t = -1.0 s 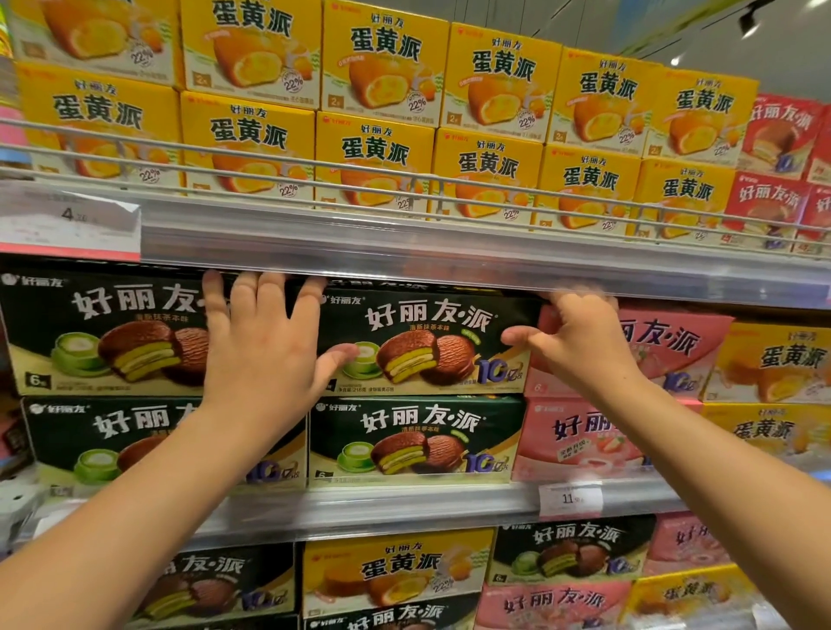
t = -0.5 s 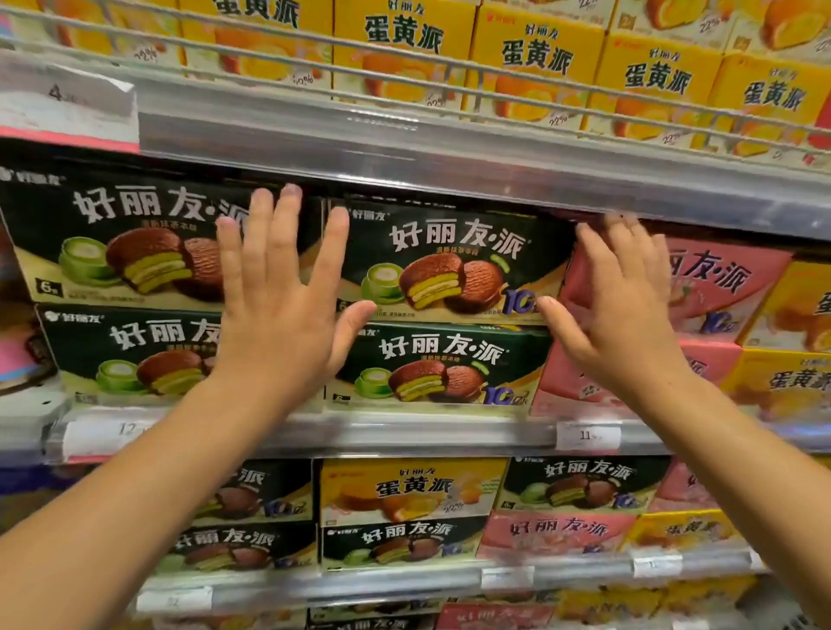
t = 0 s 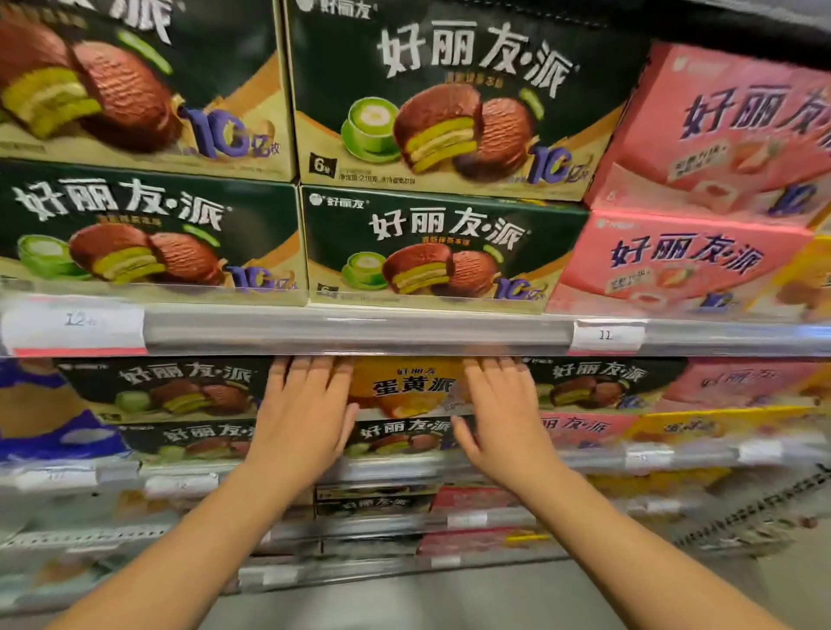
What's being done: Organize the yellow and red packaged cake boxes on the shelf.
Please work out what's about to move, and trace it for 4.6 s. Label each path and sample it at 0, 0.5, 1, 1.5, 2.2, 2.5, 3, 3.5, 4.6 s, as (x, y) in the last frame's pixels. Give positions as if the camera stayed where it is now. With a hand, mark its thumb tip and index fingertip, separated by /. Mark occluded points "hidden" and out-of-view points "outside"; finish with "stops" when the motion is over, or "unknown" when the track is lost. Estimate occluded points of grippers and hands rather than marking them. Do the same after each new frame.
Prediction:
yellow egg-yolk pie box: (405, 386) (400, 402) (657, 564) outside outside outside outside outside (779, 524)
dark green matcha pie box: (600, 383) (600, 383) (600, 383) (600, 383) (600, 383) (600, 383) (583, 382) (519, 384) (362, 378)
left hand: (344, 416)/(334, 373) (348, 403)/(343, 375) (513, 497)/(498, 424) (818, 576)/(802, 514) (812, 488)/(784, 435) (818, 466)/(770, 415) (625, 397)/(615, 351) (560, 403)/(559, 349) (470, 406)/(450, 361)
right hand: (459, 423)/(467, 368) (456, 421)/(480, 386) (646, 579)/(690, 532) outside outside outside outside/(777, 424) (805, 527)/(747, 453) (714, 540)/(668, 461)

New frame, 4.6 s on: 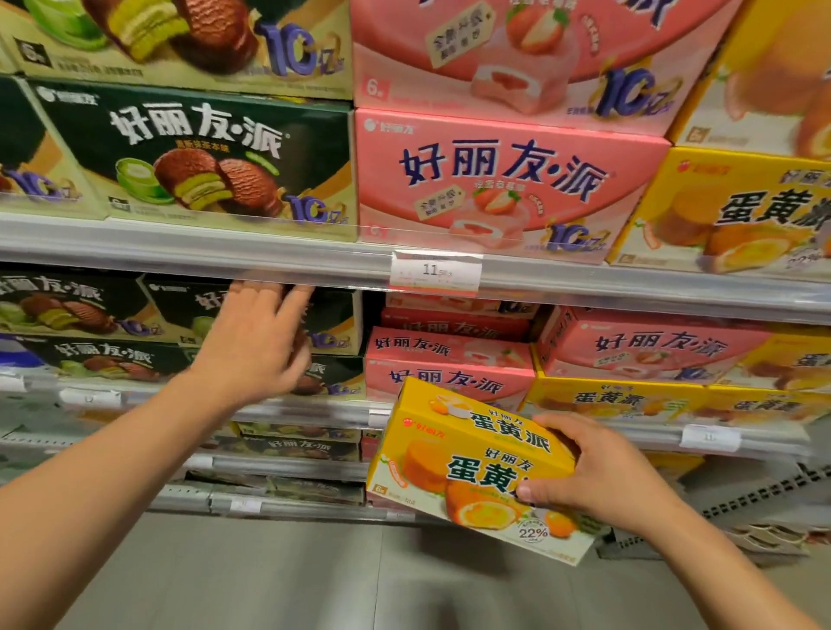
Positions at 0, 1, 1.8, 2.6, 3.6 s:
yellow egg-yolk pie box: (483, 470) (715, 524) (614, 504) (588, 487) (637, 349)
dark green matcha pie box: (256, 316) (236, 315) stops
pink strawberry pie box: (649, 347) (662, 347) (514, 337) (456, 332) (445, 329)
left hand: (307, 341)/(295, 295) (644, 355)/(664, 314) (471, 350)/(497, 314) (448, 347)/(448, 309) (569, 361)/(585, 319)
right hand: (518, 501)/(521, 420) (776, 565)/(744, 474) (662, 540)/(646, 448) (639, 525)/(630, 433) (666, 352)/(695, 346)

